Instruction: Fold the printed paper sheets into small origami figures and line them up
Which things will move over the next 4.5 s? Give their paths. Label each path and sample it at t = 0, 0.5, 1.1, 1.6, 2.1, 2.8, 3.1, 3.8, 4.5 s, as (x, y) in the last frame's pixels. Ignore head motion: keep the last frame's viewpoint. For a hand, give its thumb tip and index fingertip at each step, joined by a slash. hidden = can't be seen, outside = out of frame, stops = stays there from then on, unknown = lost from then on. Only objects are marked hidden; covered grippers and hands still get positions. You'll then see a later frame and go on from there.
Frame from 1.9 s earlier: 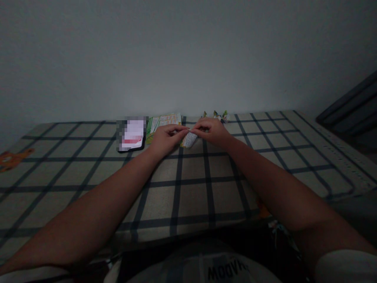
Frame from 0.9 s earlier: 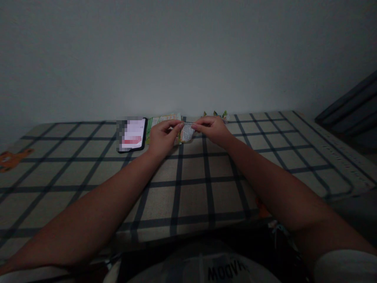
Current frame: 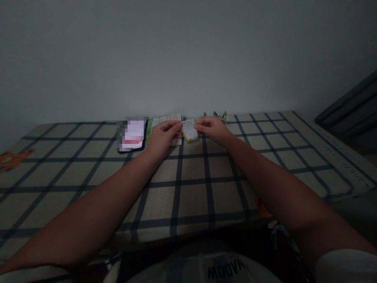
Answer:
small folded printed paper: (190, 130) (192, 128) (190, 125) (191, 125) (187, 122) (190, 137) (193, 138) (194, 131) (192, 132)
left hand: (183, 123)/(182, 124) (189, 131)/(186, 132) (186, 128)/(182, 130) (189, 132)/(185, 133) (186, 130)/(183, 133) (187, 130)/(185, 132) (186, 133)/(185, 136) (187, 130)/(186, 134) (184, 127)/(185, 131)

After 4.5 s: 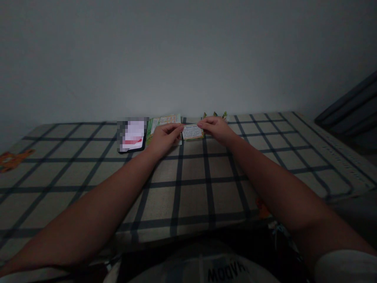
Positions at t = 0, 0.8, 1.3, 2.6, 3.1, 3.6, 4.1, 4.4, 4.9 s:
small folded printed paper: (193, 132) (194, 140) (192, 139) (191, 133) (191, 131) (193, 131) (189, 129) stops
left hand: (184, 128)/(185, 131) (189, 135)/(189, 137) (187, 134)/(186, 135) (186, 128)/(184, 132) (185, 127)/(183, 129) (186, 129)/(182, 131) (181, 125)/(179, 131) (185, 128)/(182, 128) (188, 131)/(188, 121)
right hand: (196, 125)/(198, 128) (191, 134)/(192, 136) (190, 133)/(192, 135) (193, 128)/(199, 130) (197, 123)/(202, 125) (197, 123)/(201, 124) (188, 139)/(190, 131) (188, 136)/(189, 136) (192, 133)/(192, 135)

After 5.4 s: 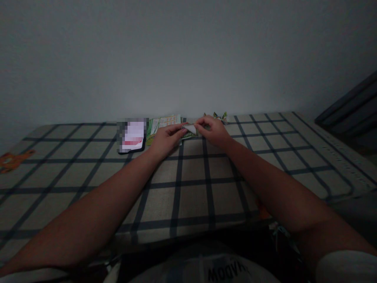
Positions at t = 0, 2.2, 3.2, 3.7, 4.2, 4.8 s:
small folded printed paper: (189, 131) (188, 135) (189, 137) (189, 136) (188, 141) (189, 136)
left hand: (188, 131)/(189, 125) (186, 132)/(184, 136) (189, 129)/(188, 134) (188, 129)/(186, 136) (191, 135)/(182, 143) (190, 133)/(187, 136)
right hand: (195, 126)/(195, 128) (193, 130)/(191, 132) (192, 131)/(193, 133) (192, 129)/(193, 132) (190, 135)/(192, 136) (193, 131)/(193, 134)

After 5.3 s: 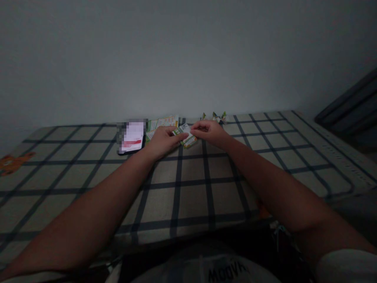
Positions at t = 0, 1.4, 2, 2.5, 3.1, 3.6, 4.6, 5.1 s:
small folded printed paper: (186, 136) (188, 124) (189, 130) (190, 129) (191, 131) (188, 134) (192, 129) (192, 135)
left hand: (189, 136)/(185, 138) (185, 129)/(181, 128) (186, 128)/(185, 136) (187, 128)/(185, 132) (186, 129)/(185, 136) (183, 128)/(183, 135) (191, 132)/(191, 136) (190, 135)/(191, 138)
right hand: (191, 133)/(191, 134) (194, 123)/(195, 125) (190, 130)/(189, 126) (190, 128)/(193, 127) (192, 127)/(191, 121) (189, 135)/(186, 134) (190, 128)/(193, 125) (190, 128)/(195, 131)

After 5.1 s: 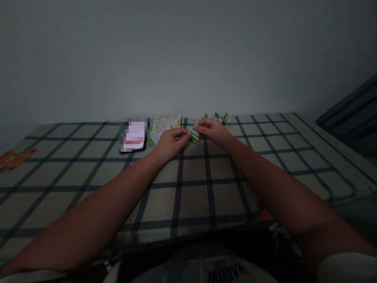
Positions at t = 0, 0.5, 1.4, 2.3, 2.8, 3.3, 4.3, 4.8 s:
left hand: (193, 135)/(193, 138) (192, 136)/(193, 138) (192, 136)/(193, 142) (189, 132)/(191, 136) (187, 131)/(189, 137) (184, 127)/(186, 132) (192, 136)/(191, 145) (191, 134)/(192, 140)

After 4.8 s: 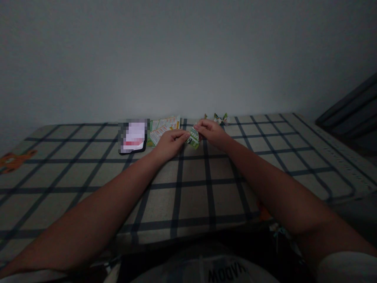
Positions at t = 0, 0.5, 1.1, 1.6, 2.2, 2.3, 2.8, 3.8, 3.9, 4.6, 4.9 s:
small folded printed paper: (193, 137) (191, 132) (190, 130) (192, 133) (189, 137) (189, 137) (183, 134) (186, 129) (186, 129) (187, 132) (188, 134)
left hand: (191, 135)/(192, 141) (188, 130)/(188, 130) (191, 135)/(190, 127) (192, 134)/(192, 133) (190, 132)/(187, 134) (190, 132)/(186, 135) (186, 128)/(184, 119) (190, 128)/(188, 124) (191, 129)/(189, 124) (194, 133)/(193, 127) (194, 138)/(194, 127)
right hand: (192, 126)/(199, 133) (191, 129)/(190, 128) (191, 133)/(191, 126) (195, 130)/(194, 131) (193, 132)/(190, 129) (192, 131)/(190, 128) (191, 133)/(190, 131) (194, 127)/(191, 132) (193, 128)/(191, 133) (192, 134)/(193, 136) (193, 132)/(193, 137)

